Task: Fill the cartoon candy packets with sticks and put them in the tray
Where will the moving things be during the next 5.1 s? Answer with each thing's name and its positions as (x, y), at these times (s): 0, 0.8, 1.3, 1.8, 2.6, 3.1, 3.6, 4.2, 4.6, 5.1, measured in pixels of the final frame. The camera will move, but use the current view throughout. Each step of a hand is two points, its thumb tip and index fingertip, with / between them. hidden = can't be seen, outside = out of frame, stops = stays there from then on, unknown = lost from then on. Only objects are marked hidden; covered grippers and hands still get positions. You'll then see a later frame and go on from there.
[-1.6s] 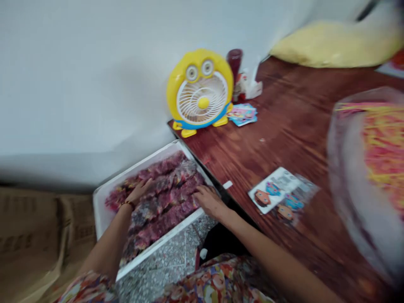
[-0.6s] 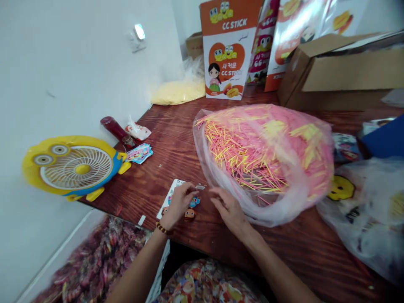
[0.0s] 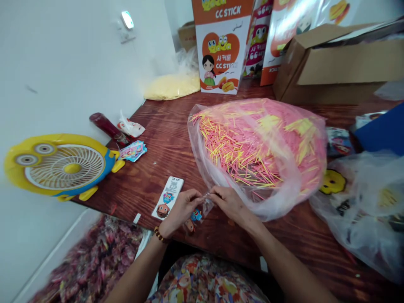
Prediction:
clear cartoon candy packet: (198, 214) (182, 192) (227, 196) (240, 204) (267, 204) (273, 216) (268, 222) (269, 224) (269, 217) (229, 203)
large plastic bag of pink and yellow sticks: (259, 154) (252, 151) (252, 153) (251, 150) (253, 149) (252, 153) stops
left hand: (205, 198)/(203, 204) (181, 181)/(181, 182) (237, 183)/(238, 186) (252, 193)/(253, 197) (268, 198)/(269, 202) (277, 211)/(275, 213) (270, 215)/(268, 218) (272, 214)/(270, 218) (274, 206)/(277, 207) (230, 188)/(228, 186)
right hand: (208, 194)/(210, 201) (235, 196)/(230, 191) (263, 168)/(260, 170) (301, 164)/(297, 157) (284, 179)/(282, 181) (301, 192)/(301, 197) (291, 191)/(290, 194) (288, 188)/(285, 187) (280, 181)/(281, 186) (257, 179)/(253, 174)

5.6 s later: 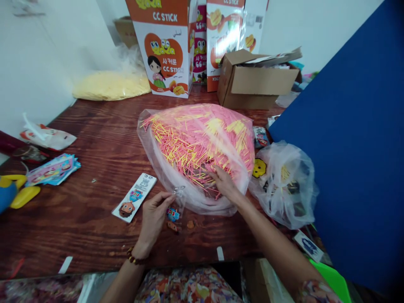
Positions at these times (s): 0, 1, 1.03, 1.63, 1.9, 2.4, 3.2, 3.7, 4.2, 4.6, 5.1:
clear cartoon candy packet: (174, 211) (163, 218) (164, 218) (167, 216) (161, 217) (150, 211) (154, 200) (158, 200) (152, 207) stops
small bunch of pink sticks: hidden (204, 179) (203, 178) (187, 177) (176, 182) (145, 194) (160, 191) (162, 192) (159, 196) stops
left hand: (175, 197)/(175, 199) (171, 197)/(173, 198) (171, 197)/(174, 198) (182, 193)/(185, 198) (180, 193)/(183, 196) (179, 187)/(181, 187) (167, 182)/(171, 183) (160, 184)/(161, 176) (138, 189)/(130, 183) (141, 188)/(136, 184) (139, 185)/(131, 183)
right hand: (210, 173)/(208, 175) (202, 178)/(200, 178) (202, 178)/(200, 179) (200, 164)/(199, 165) (192, 170)/(187, 173) (179, 187)/(173, 170) (185, 179)/(184, 183) (226, 176)/(223, 177) (227, 179)/(226, 180) stops

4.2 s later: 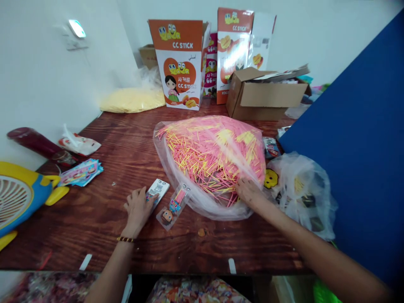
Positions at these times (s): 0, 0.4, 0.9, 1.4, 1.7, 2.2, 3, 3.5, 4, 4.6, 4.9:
clear cartoon candy packet: (152, 196) (153, 195) (149, 199) (147, 199) (145, 199) (144, 199) (141, 200) (136, 192) (167, 202) (180, 213) (180, 217)
clear cartoon candy packet: hidden hidden hidden (154, 199) (154, 199) (154, 199) (148, 201) stops
small bunch of pink sticks: hidden hidden hidden hidden hidden hidden hidden hidden (216, 184) (197, 186) (193, 192)
left hand: (153, 193)/(146, 188) (156, 193)/(151, 189) (153, 190)/(146, 188) (150, 189)/(146, 190) (147, 188)/(143, 186) (145, 188)/(141, 188) (140, 187)/(137, 187) (134, 182)/(133, 182) (169, 191)/(167, 191) (189, 199)/(187, 203) (188, 202)/(187, 208)
right hand: (239, 189)/(237, 190) (240, 189)/(237, 189) (239, 189)/(237, 189) (232, 179)/(234, 184) (226, 185)/(227, 186) (228, 186)/(226, 186) (232, 202)/(229, 205) (223, 178)/(223, 178) (214, 183)/(213, 185) (198, 189)/(198, 192) (195, 195)/(194, 198)

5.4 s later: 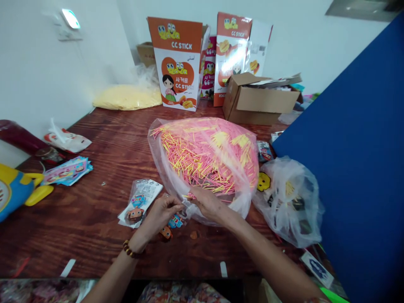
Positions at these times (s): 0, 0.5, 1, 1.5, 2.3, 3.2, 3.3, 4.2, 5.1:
clear cartoon candy packet: (177, 219) (181, 217) (181, 213) (183, 206) (175, 197) (175, 203) (174, 203) (167, 206) (158, 217)
small bunch of pink sticks: (190, 197) (206, 187) (197, 188) (189, 193) (184, 185) (179, 193) (179, 192) (171, 196) (164, 205)
left hand: (183, 206)/(180, 213) (186, 205)/(186, 215) (184, 202)/(186, 208) (186, 196)/(187, 197) (175, 188)/(176, 189) (179, 203)/(180, 200) (178, 203)/(179, 200) (164, 193)/(168, 194) (162, 211)/(160, 211)
right hand: (190, 200)/(188, 201) (208, 174)/(206, 175) (191, 184)/(188, 186) (186, 183)/(179, 182) (182, 189)/(187, 192) (179, 192)/(186, 197) (178, 194)/(183, 196) (180, 191)/(182, 196) (167, 203)/(174, 210)

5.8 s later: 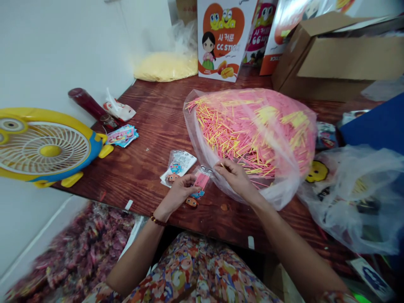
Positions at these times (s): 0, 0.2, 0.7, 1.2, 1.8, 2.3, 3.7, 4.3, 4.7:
clear cartoon candy packet: (198, 187) (200, 189) (210, 180) (242, 169) (236, 162) (215, 154) (215, 206) stops
small bunch of pink sticks: (201, 181) (204, 182) (216, 175) (245, 169) (240, 167) (242, 170) hidden hidden hidden
left hand: (204, 188)/(201, 184) (206, 190)/(204, 186) (213, 183)/(212, 182) (244, 166)/(237, 167) (240, 159)/(232, 158) (220, 149)/(213, 150) (224, 198)/(221, 204) stops
right hand: (215, 167)/(215, 171) (212, 173)/(215, 179) (228, 168)/(232, 175) (257, 176)/(254, 179) (257, 176)/(254, 181) (251, 173)/(253, 181) (241, 168)/(240, 170) (240, 166)/(238, 170) (246, 164)/(245, 167)

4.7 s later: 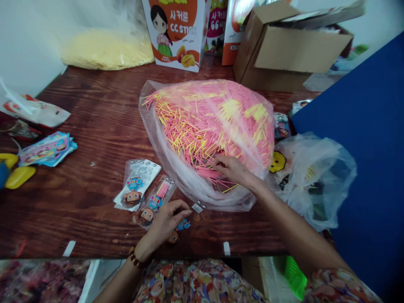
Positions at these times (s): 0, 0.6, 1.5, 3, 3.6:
single candy stick: (214, 162) (333, 184) hidden hidden hidden
right hand: (214, 167)/(214, 170) (336, 185)/(328, 186) (209, 175)/(212, 168) (228, 163)/(226, 164) (231, 181)/(225, 178)

